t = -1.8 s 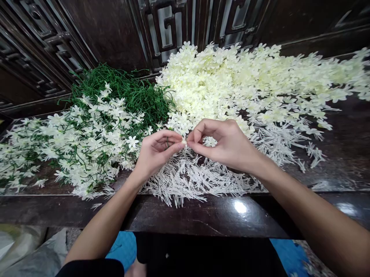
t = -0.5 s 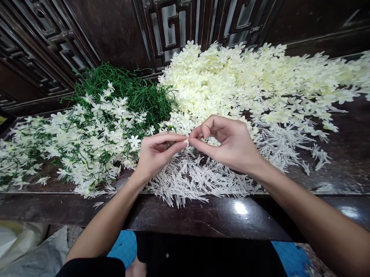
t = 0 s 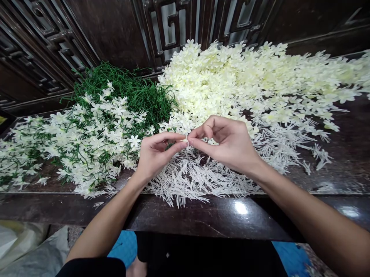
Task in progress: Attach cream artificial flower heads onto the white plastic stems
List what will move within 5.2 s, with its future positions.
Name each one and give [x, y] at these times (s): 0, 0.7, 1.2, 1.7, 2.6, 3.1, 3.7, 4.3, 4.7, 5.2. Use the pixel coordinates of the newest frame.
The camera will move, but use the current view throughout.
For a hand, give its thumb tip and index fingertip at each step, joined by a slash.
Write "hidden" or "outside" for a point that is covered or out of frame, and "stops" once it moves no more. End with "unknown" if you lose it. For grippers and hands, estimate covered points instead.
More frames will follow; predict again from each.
green branched plastic stem: hidden hidden [172, 138] [175, 136] [184, 138] [184, 138] [184, 141] [184, 142] [184, 142] hidden
cream flower head: [186, 142] [188, 139] [196, 134] [196, 132] [191, 138] [189, 138] [188, 141] [187, 142] [186, 143] [185, 134]
left hand: [188, 146]/[189, 139] [187, 143]/[189, 141] [183, 141]/[175, 136] [183, 141]/[183, 133] [185, 142]/[189, 144] [184, 142]/[189, 144] [182, 142]/[188, 145] [181, 145]/[190, 149] [179, 146]/[192, 145] [178, 140]/[186, 137]
right hand: [190, 142]/[210, 143] [185, 146]/[187, 144] [191, 133]/[197, 135] [191, 137]/[194, 137] [190, 140]/[189, 143] [192, 142]/[190, 146] [191, 142]/[188, 146] [191, 144]/[188, 149] [187, 145]/[187, 149] [187, 145]/[184, 125]

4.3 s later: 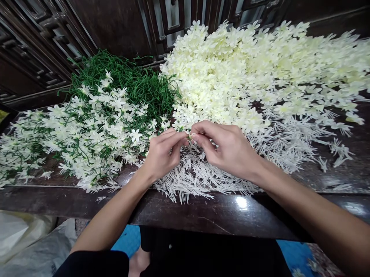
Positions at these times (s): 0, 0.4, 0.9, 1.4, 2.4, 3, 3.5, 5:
green branched plastic stem: [187, 136] [187, 136] hidden hidden [160, 129] hidden hidden hidden
cream flower head: [191, 136] [190, 137] [189, 127] [190, 128] [166, 124] hidden hidden hidden
left hand: [184, 139]/[195, 143] [182, 141]/[196, 139] [181, 134]/[190, 131] [183, 134]/[190, 133] [171, 126]/[168, 126] [167, 136]/[170, 124] [148, 131]/[163, 117] [169, 123]/[164, 114]
right hand: [195, 137]/[193, 143] [191, 139]/[191, 143] [191, 139]/[188, 118] [193, 139]/[188, 129] [206, 128]/[204, 121] [199, 147]/[197, 146] [202, 133]/[200, 135] [194, 139]/[184, 131]

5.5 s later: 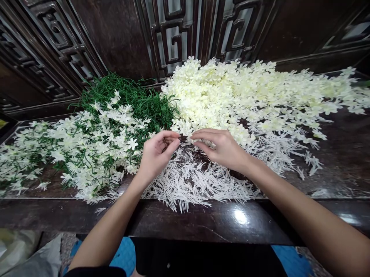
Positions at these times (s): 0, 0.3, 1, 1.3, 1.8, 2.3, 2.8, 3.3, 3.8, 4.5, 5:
cream flower head: [189, 140] [189, 145] [188, 146] [190, 153] [189, 146] stops
left hand: [179, 142]/[182, 138] [189, 150]/[189, 146] [190, 152]/[192, 150] [191, 153]/[192, 153] [188, 149]/[188, 146] [185, 147]/[187, 144] [186, 148]/[186, 144] [185, 147]/[186, 143] [187, 148]/[188, 144] stops
right hand: [194, 144]/[185, 141] [189, 152]/[183, 143] [189, 154]/[185, 144] [194, 151]/[192, 144] [195, 143]/[196, 144] [194, 148]/[194, 146] [194, 149]/[194, 151] [195, 149]/[194, 152] [195, 150]/[192, 154] [195, 151]/[189, 154] [190, 155]/[185, 143]

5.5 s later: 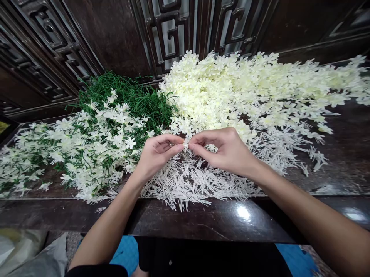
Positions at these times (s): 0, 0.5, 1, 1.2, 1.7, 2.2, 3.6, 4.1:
cream flower head: [186, 145] [187, 142] [194, 137] [193, 138] [188, 143] [187, 142] [188, 144] [185, 145]
left hand: [185, 148]/[186, 142] [186, 147]/[186, 143] [185, 146]/[172, 138] [184, 144]/[182, 139] [187, 147]/[190, 145] [186, 145]/[188, 146] [186, 146]/[193, 149] [186, 147]/[193, 149]
right hand: [192, 148]/[187, 153] [186, 151]/[184, 150] [193, 141]/[195, 142] [193, 142]/[195, 142] [188, 148]/[188, 148] [186, 149]/[183, 147] [193, 145]/[190, 149] [194, 148]/[188, 152]

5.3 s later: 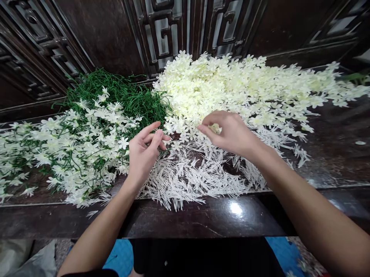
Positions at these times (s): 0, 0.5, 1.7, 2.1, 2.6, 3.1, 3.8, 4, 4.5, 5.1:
green branched plastic stem: hidden hidden hidden [156, 144] hidden hidden hidden hidden [162, 147] [164, 143]
cream flower head: hidden [169, 131] [176, 142] [174, 142] [175, 141] [178, 141] [180, 143] [180, 143] [184, 144] [185, 145]
white plastic stem: hidden hidden hidden hidden [183, 152] [183, 141] [183, 142] [186, 141] [188, 144] hidden
left hand: [164, 131]/[162, 123] [167, 135]/[170, 128] [173, 139]/[176, 140] [172, 138]/[175, 140] [173, 139]/[176, 138] [175, 140]/[179, 139] [179, 145]/[181, 141] [179, 146]/[181, 141] [183, 149]/[181, 144] [166, 133]/[173, 130]
right hand: [198, 127]/[201, 133] [192, 137]/[189, 136] [186, 153]/[180, 155] [183, 159]/[180, 157] [183, 156]/[179, 154] [185, 143]/[183, 142] [184, 145]/[182, 146] [183, 153]/[180, 139] [180, 152]/[182, 151] [182, 150]/[182, 150]

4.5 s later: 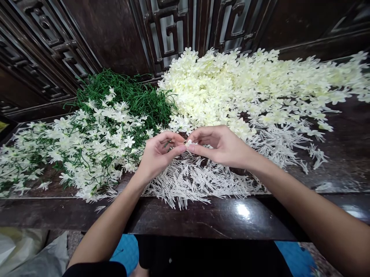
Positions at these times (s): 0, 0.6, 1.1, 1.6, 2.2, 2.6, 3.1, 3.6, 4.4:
green branched plastic stem: [166, 145] [169, 142] [170, 143] [180, 140] [186, 141] [185, 143] [184, 143] [184, 145] [140, 121]
cream flower head: [188, 143] [189, 144] [190, 141] [194, 137] [192, 138] [190, 141] [190, 143] [188, 145] [131, 113]
white plastic stem: [193, 143] hidden hidden hidden [197, 136] [195, 139] hidden hidden hidden
left hand: [187, 148]/[186, 143] [170, 132]/[177, 129] [185, 146]/[186, 140] [181, 140]/[183, 142] [185, 144]/[189, 144] [185, 146]/[191, 147] [185, 147]/[190, 153] [182, 148]/[189, 154] [133, 122]/[130, 110]
right hand: [185, 151]/[187, 150] [186, 149]/[187, 149] [188, 149]/[187, 145] [190, 142]/[190, 140] [191, 142]/[190, 145] [193, 143]/[188, 147] [193, 146]/[186, 150] [192, 148]/[184, 151] [196, 127]/[196, 127]

